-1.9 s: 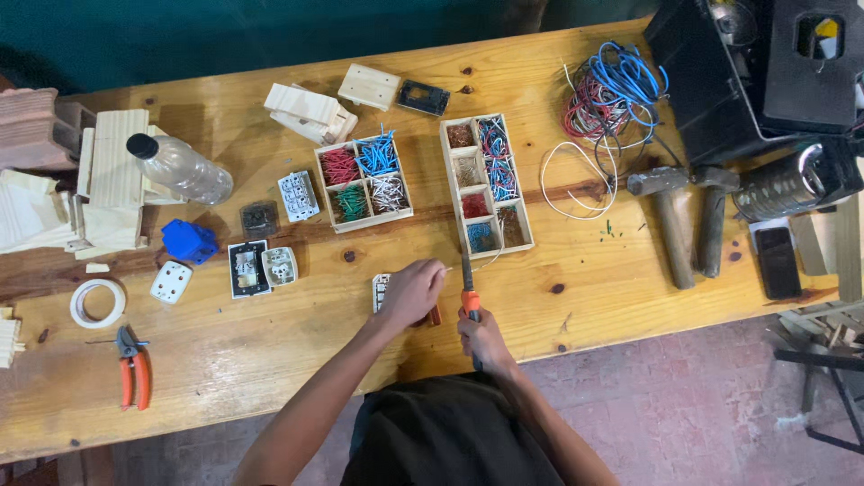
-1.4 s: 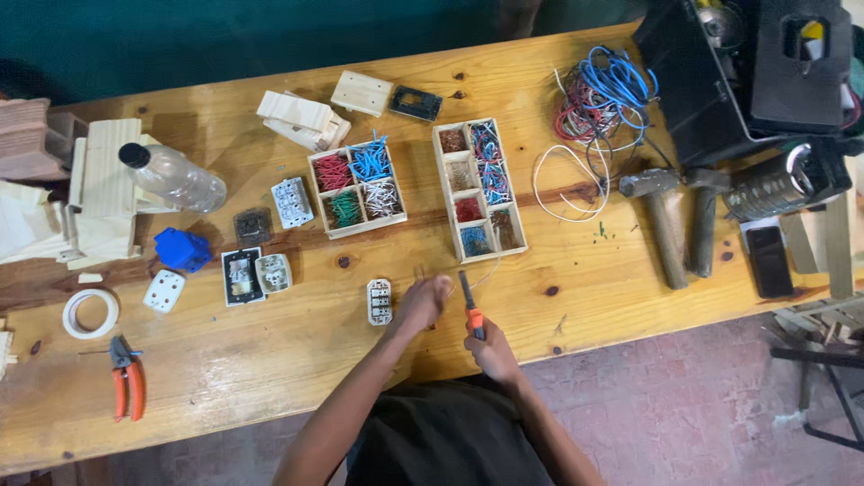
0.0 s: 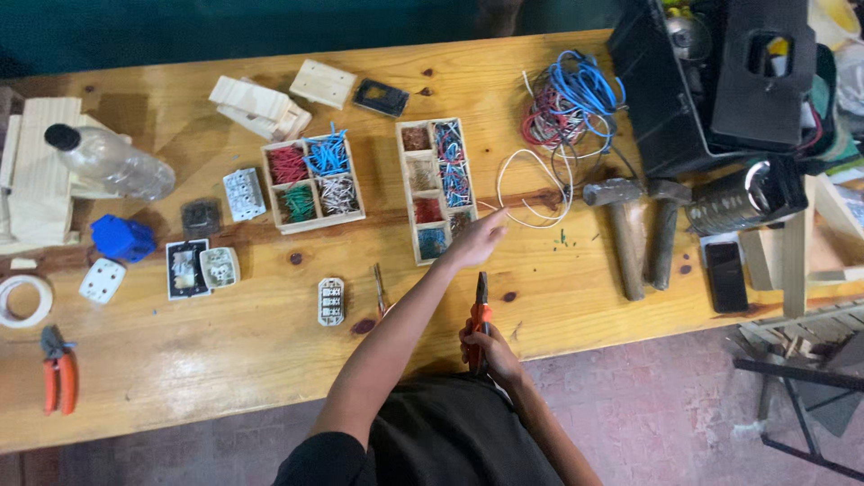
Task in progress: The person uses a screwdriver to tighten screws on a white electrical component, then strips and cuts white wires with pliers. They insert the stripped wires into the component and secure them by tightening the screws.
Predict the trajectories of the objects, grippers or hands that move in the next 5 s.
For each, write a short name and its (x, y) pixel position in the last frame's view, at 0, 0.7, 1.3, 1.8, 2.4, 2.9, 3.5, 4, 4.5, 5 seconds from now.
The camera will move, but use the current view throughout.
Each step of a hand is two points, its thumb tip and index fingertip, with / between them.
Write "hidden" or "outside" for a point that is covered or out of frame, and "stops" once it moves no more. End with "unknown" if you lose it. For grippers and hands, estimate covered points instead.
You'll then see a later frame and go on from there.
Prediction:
orange and grey combination pliers: (481, 316) (467, 307) (461, 315) (461, 315) (461, 315) (461, 315) (461, 315) (463, 308) (424, 324) (374, 334)
short white wire piece: (392, 312) (410, 303) (330, 351) (337, 344) (339, 335) (348, 326) (343, 315) (347, 301) (355, 285) (355, 287)
white oval electrical terminal component: (331, 301) (331, 301) (331, 301) (331, 301) (321, 305) (320, 304) (310, 303) (299, 294) stops
left hand: (503, 229)/(511, 209) (409, 308)/(403, 299) (340, 327)/(339, 331) (340, 324)/(340, 328) (339, 322)/(343, 326) (346, 320)/(352, 324) (348, 316)/(352, 318) (348, 309)/(351, 315) (349, 292)/(352, 298) (349, 293)/(347, 296)
right hand: (461, 340)/(465, 328) (457, 329)/(483, 310) (418, 318)/(428, 304) (343, 306)/(345, 300) (337, 288)/(335, 282) (335, 289)/(333, 281) (342, 284)/(339, 278) (446, 323)/(471, 319) (424, 341)/(422, 342) (378, 372)/(379, 351)

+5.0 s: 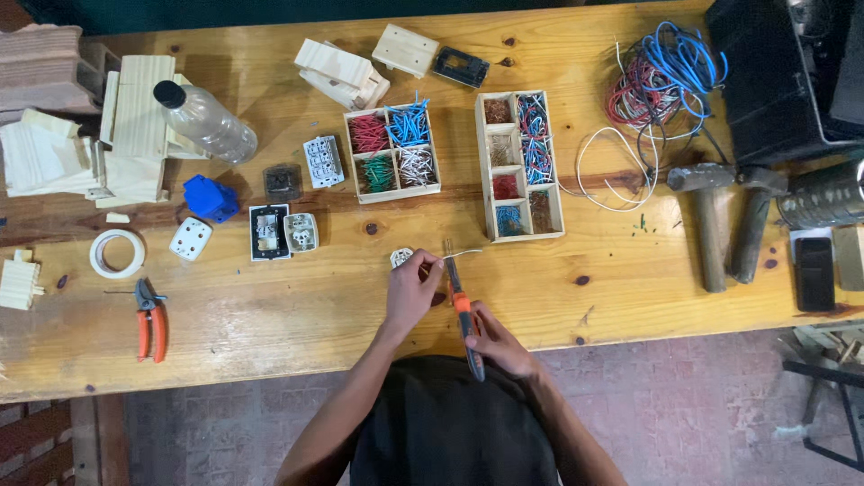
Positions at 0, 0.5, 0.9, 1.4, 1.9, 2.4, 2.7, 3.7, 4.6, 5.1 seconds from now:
short white wire piece: (452, 257) (466, 267) (467, 266) (467, 267) (466, 269) (466, 268) (465, 270) (434, 282) (446, 295) (456, 298)
left hand: (441, 263)/(439, 266) (448, 273)/(445, 275) (446, 273)/(446, 270) (444, 268)/(445, 264) (443, 272)/(443, 267) (446, 264)/(446, 261) (442, 269)/(440, 262) (427, 284)/(430, 281) (436, 292)/(433, 295) (433, 293)/(430, 296)
right hand: (465, 343)/(463, 322) (469, 329)/(469, 309) (459, 334)/(467, 313) (459, 335)/(468, 315) (460, 335)/(464, 315) (460, 335)/(465, 316) (458, 335)/(464, 312) (472, 336)/(475, 321) (462, 340)/(470, 323) (460, 355)/(471, 343)

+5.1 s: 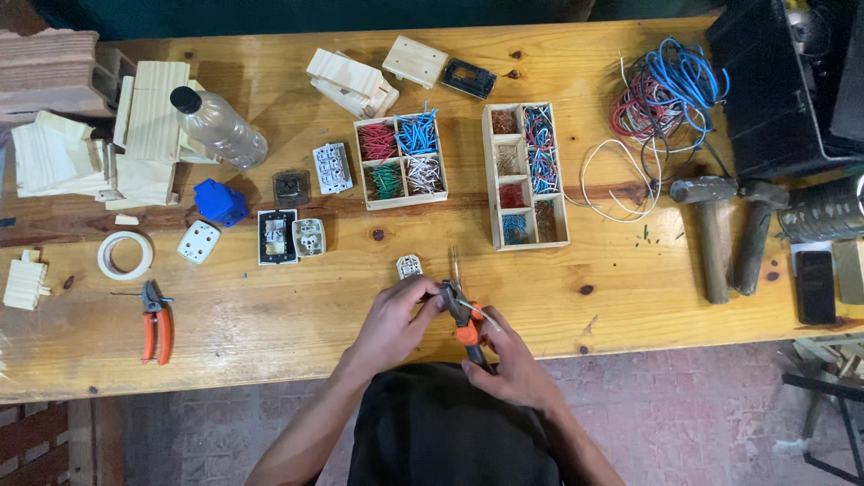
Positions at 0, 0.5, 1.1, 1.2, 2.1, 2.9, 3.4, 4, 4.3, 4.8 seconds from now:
orange and grey combination pliers: (466, 327) (469, 331) (471, 330) (469, 329) (468, 327) (475, 317) (506, 314) (495, 298) (492, 296) (490, 311)
short white wire piece: (466, 305) (469, 299) (473, 280) (471, 278) (467, 285) (467, 280) (453, 259) (469, 299) (486, 299) (465, 298)
left hand: (442, 300)/(439, 303) (443, 299)/(445, 318) (442, 297)/(442, 295) (440, 295)/(441, 292) (443, 293)/(438, 297) (433, 279)/(442, 276) (434, 270)/(434, 262) (448, 289)/(465, 285) (458, 292)/(464, 290) (464, 301)/(454, 307)
right hand: (467, 362)/(478, 351) (463, 363)/(467, 347) (468, 356)/(460, 336) (469, 350)/(459, 322) (468, 341)/(467, 338) (495, 335)/(464, 325) (526, 346)/(499, 312) (496, 329)/(504, 311) (492, 315)/(509, 302) (472, 301)/(468, 301)

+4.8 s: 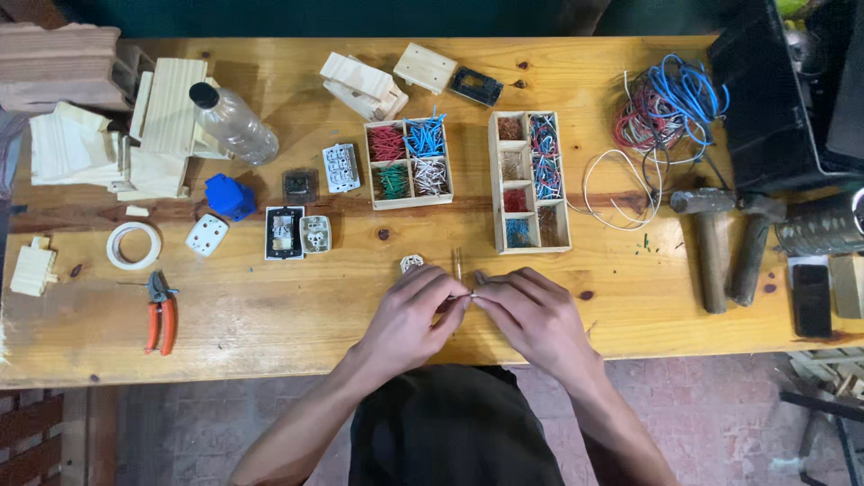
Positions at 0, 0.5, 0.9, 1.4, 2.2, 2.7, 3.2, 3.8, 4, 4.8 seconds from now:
orange and grey combination pliers: (486, 283) (486, 283) (486, 283) (486, 283) (486, 283) (502, 297) (498, 305) (466, 310) (459, 303) (428, 295)
short white wire piece: (471, 294) (480, 314) (485, 318) (488, 329) (479, 312) (466, 288) (443, 265) (444, 249) (437, 247) (433, 265)
left hand: (470, 297)/(460, 302) (474, 313)/(467, 325) (479, 319)/(477, 312) (481, 329)/(477, 321) (473, 311)/(477, 312) (452, 287)/(453, 285) (435, 280)/(441, 279) (446, 260)/(447, 263) (429, 256)/(429, 258) (420, 273)/(422, 270)
right hand: (477, 298)/(473, 298) (488, 310)/(483, 326) (493, 324)/(490, 315) (497, 333)/(499, 325) (488, 315)/(486, 316) (484, 295)/(496, 288) (493, 335)/(500, 322) (459, 312)/(462, 325) (478, 312)/(463, 327) (478, 312)/(446, 327)

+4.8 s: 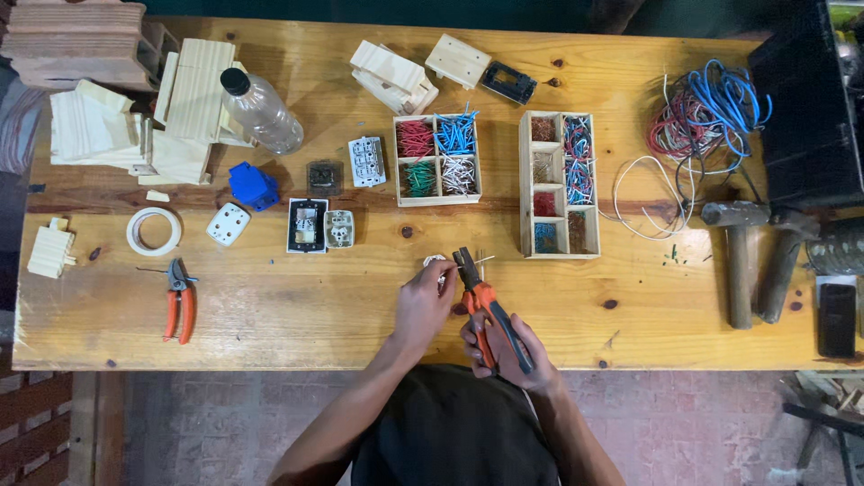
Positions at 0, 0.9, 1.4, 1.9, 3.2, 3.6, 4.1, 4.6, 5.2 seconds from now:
orange and grey combination pliers: (482, 302) (502, 308) (502, 309) (495, 303) (477, 295) (485, 293) (465, 306) (479, 306) (480, 299)
short white wire piece: (467, 265) (496, 269) (497, 264) (493, 260) (479, 298) (467, 317) (473, 275) (468, 286) (472, 273)
left hand: (453, 272)/(455, 269) (464, 289)/(457, 285) (466, 287)/(457, 288) (467, 276)/(466, 269) (457, 307)/(463, 307) (465, 328)/(481, 322) (455, 278)/(450, 284) (446, 301)/(450, 295) (451, 278)/(450, 273)
right hand: (514, 317)/(478, 329) (547, 337)/(497, 350) (532, 340)/(499, 352) (506, 343)/(498, 318) (472, 301)/(474, 277) (465, 278)/(471, 266) (445, 319)/(450, 310) (490, 291)/(464, 322) (486, 299)/(465, 320)

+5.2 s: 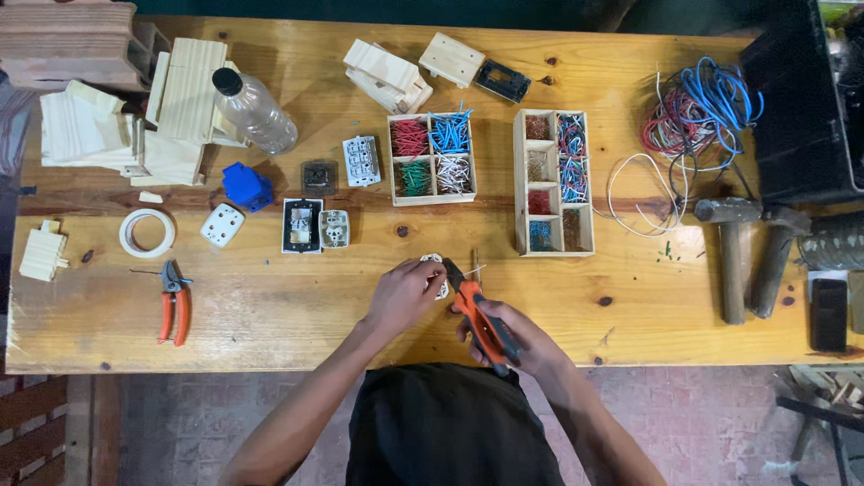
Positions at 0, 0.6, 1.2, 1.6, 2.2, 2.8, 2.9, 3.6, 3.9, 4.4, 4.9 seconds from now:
short white wire piece: (464, 274) (462, 269) (452, 286) (446, 275) (461, 278) (469, 266) (471, 265) (482, 266) (484, 277) (485, 273) (491, 267)
left hand: (444, 279)/(443, 274) (445, 278)/(444, 293) (439, 291)/(436, 290) (441, 277)/(443, 289) (445, 296)/(438, 295) (449, 273)/(447, 271) (450, 272)/(446, 272) (459, 279)/(456, 282) (460, 288)/(459, 295) (462, 287)/(465, 292) (465, 283)/(465, 283)
right hand: (478, 300)/(458, 321) (475, 308)/(456, 309) (487, 281)/(462, 315) (464, 323)/(459, 299) (485, 292)/(471, 324) (484, 315)/(464, 315) (482, 319)/(463, 316) (453, 315)/(458, 316) (463, 302)/(463, 296) (460, 309)/(459, 303) (456, 317)/(451, 322)

